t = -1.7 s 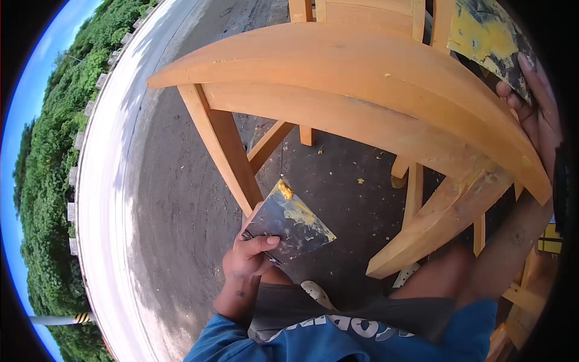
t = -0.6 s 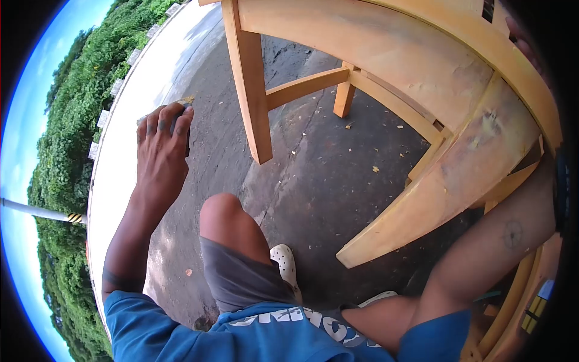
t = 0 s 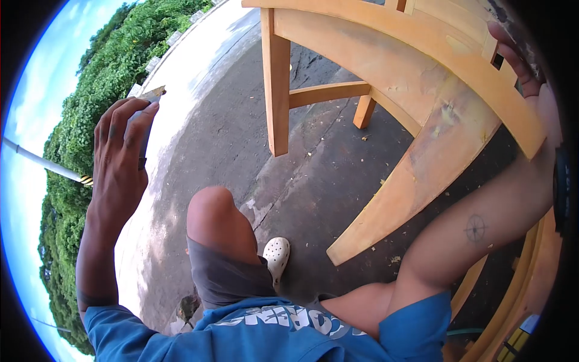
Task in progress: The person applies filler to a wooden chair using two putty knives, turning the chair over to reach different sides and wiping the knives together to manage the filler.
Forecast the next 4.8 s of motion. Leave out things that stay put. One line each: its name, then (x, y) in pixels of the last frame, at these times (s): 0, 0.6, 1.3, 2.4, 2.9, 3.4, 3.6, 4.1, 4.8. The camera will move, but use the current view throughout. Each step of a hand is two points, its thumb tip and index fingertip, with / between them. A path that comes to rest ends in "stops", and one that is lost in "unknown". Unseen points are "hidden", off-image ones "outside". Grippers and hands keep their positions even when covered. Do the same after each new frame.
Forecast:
wooden chair with slatted back: (398, 54) (398, 54) (398, 54) (363, 42) (357, 42) (367, 49) (394, 45) (400, 44) (421, 52)
dark metal putty knife with a dab of filler: (147, 113) (218, 82) (260, 61) (279, 51) (276, 60) outside outside outside outside
left hand: (133, 141)/(157, 107) (213, 98)/(219, 74) (257, 70)/(260, 54) (271, 55)/(281, 43) (266, 61)/(277, 54) outside outside outside outside

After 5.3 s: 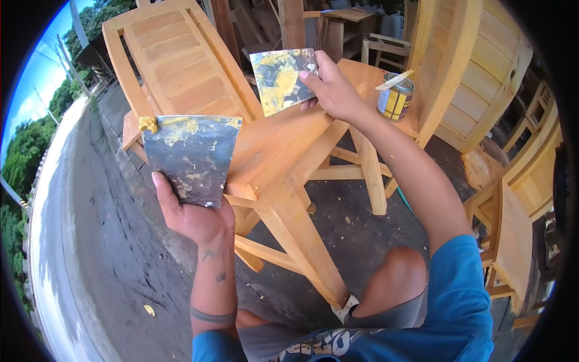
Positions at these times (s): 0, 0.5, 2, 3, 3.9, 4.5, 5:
wooden chair with slatted back: (262, 149) (286, 144) (312, 129) (330, 128) (248, 65) (209, 40) (166, 20)
dark metal putty knife with a dab of filler: (192, 158) (222, 137) (276, 72) (502, 243) stops
putty knife smeared with yellow filler: (284, 80) (290, 83) (328, 37) (509, 246) (509, 237) stops
left hand: (153, 179)/(169, 148) (172, 155)/(195, 127) (234, 77)/(245, 77) (236, 83)/(250, 84) (248, 87)/(247, 83) (100, 51)/(101, 68) (104, 32)/(120, 29)
right hand: (300, 70)/(300, 65) (302, 74)/(304, 72) (326, 57)/(340, 46) (510, 252)/(519, 260) (293, 140)/(290, 132) (308, 106)/(290, 91) (307, 125)/(339, 101)

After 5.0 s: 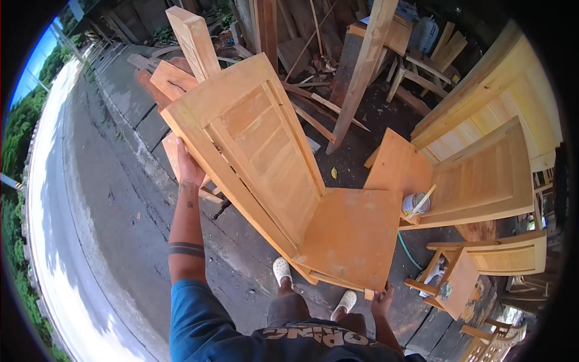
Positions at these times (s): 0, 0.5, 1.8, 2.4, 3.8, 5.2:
wooden chair with slatted back: (317, 217) (335, 225) (291, 258) (245, 262) (258, 212) (289, 222)
left hand: (177, 139)/(201, 134) (171, 179)/(197, 167) (132, 293)/(152, 280) (104, 318)/(116, 302) (142, 122)/(137, 132) (315, 354)/(313, 355)
right hand: (376, 291)/(387, 281) (411, 251)/(400, 255) (379, 236)/(363, 237) (322, 206)/(315, 216) (312, 166)/(325, 164) (399, 317)/(400, 319)

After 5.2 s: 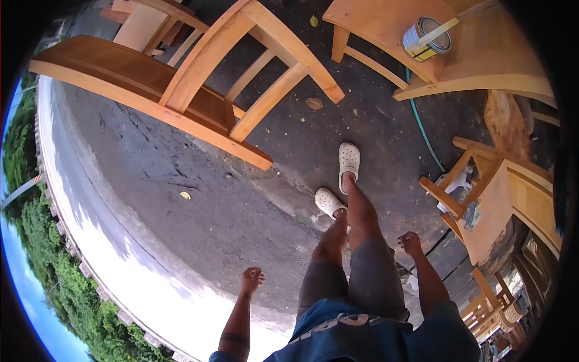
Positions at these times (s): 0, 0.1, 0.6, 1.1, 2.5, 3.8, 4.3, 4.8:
dark metal putty knife with a dab of filler: (470, 215) (470, 215) (470, 215) (473, 211) (346, 214) (275, 102) (263, 30) (268, 2)
putty knife smeared with yellow filler: (475, 218) (475, 218) (475, 218) (477, 221) (418, 154) (318, 44) (316, 53) (321, 51)
left hand: (259, 269)/(261, 270) (281, 285)/(280, 287) (345, 222)/(342, 223) (471, 210)/(465, 206) (339, 221)/(342, 202) (274, 108)/(266, 94) (255, 47)/(254, 30) (253, 24)/(255, 2)
right hand: (399, 237)/(401, 240) (410, 239)/(410, 241) (439, 257)/(438, 251) (468, 237)/(470, 236) (433, 162)/(427, 153) (315, 33)/(314, 39) (308, 41)/(291, 47) (312, 42)/(302, 44)

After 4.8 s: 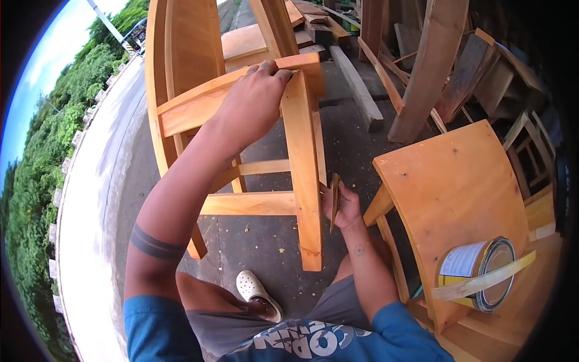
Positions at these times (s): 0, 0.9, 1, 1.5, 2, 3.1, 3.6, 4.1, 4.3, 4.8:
dark metal putty knife with a dab of filler: (291, 74) (291, 126) (280, 90) (295, 74) (300, 175) (291, 179) (309, 171) (288, 174) (300, 239) (299, 247)
putty knife smeared with yellow filler: (335, 201) (337, 207) (339, 205) (340, 201) (342, 199) (342, 201) (352, 181) stops
left hand: (259, 96)/(287, 70) (264, 150)/(290, 123) (252, 112)/(278, 85) (266, 85)/(294, 70) (279, 196)/(296, 167) (299, 202)/(315, 177) (307, 213)/(321, 199) (300, 196)/(316, 175) (308, 266)/(325, 245) (313, 266)/(324, 248)
right hand: (338, 181)/(325, 176) (344, 185)/(327, 180) (346, 185)/(333, 181) (348, 179)/(332, 175) (351, 179)/(330, 171) (349, 181)/(335, 176) (363, 180)/(354, 173) stops

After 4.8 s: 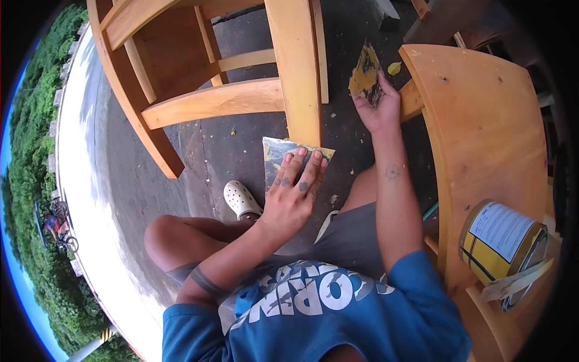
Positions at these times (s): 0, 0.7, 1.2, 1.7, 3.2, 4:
dark metal putty knife with a dab of filler: (289, 158) (279, 149) (271, 198) (293, 215) (241, 181) (103, 57)
putty knife smeared with yellow filler: (365, 74) (362, 75) (357, 75) (360, 70) (286, 128) (339, 93)
left hand: (308, 186)/(324, 162) (299, 177)/(310, 149) (284, 224)/(298, 201) (299, 232)/(314, 212) (210, 219)/(242, 174) (92, 47)/(99, 45)
right hand: (381, 72)/(370, 64) (376, 72)/(365, 65) (373, 70)/(363, 62) (378, 70)/(370, 62) (324, 115)/(314, 118) (373, 90)/(362, 79)

